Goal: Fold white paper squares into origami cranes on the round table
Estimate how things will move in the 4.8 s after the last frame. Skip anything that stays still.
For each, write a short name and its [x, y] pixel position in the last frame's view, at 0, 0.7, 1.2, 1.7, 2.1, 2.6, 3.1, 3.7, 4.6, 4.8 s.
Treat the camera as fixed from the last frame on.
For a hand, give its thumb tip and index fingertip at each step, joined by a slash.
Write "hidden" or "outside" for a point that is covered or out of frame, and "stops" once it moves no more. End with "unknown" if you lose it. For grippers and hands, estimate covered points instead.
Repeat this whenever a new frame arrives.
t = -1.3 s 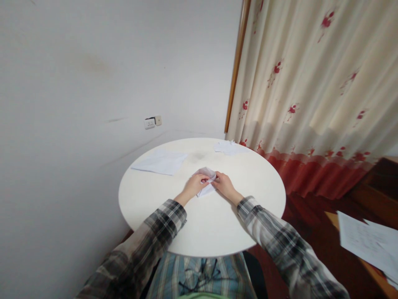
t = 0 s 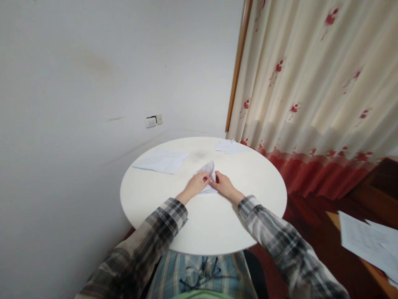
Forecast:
partly folded white paper crane: [209, 179] [209, 179] [209, 179] [209, 180] [207, 183] [206, 188] [206, 188] [206, 189] [207, 183] [207, 182]
left hand: [209, 179]/[210, 182] [209, 181]/[209, 180] [209, 182]/[208, 181] [209, 180]/[207, 177] [211, 178]/[206, 162] [210, 176]/[209, 171] [210, 174]/[210, 174] [208, 171]/[208, 174] [206, 173]/[204, 166] [203, 176]/[201, 170]

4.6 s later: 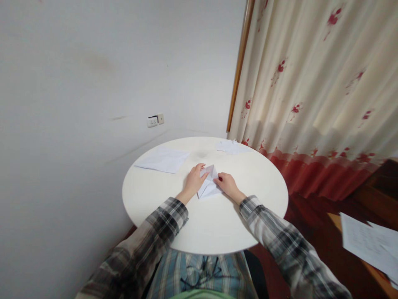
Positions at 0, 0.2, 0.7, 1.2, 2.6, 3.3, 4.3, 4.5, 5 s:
left hand: [207, 173]/[205, 166] [204, 176]/[202, 170] [203, 178]/[204, 175] [205, 179]/[204, 175] [204, 178]/[204, 176] [204, 178]/[204, 174] [209, 181]/[210, 174] stops

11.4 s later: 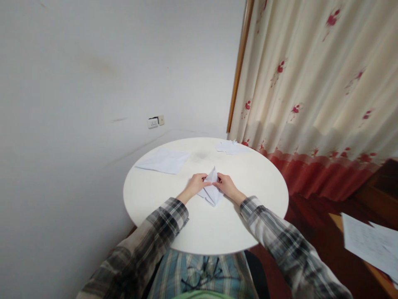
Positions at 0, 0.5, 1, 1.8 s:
right hand: [214, 184]/[216, 183] [214, 180]/[216, 183] [216, 180]/[212, 179] [216, 175]/[213, 176]

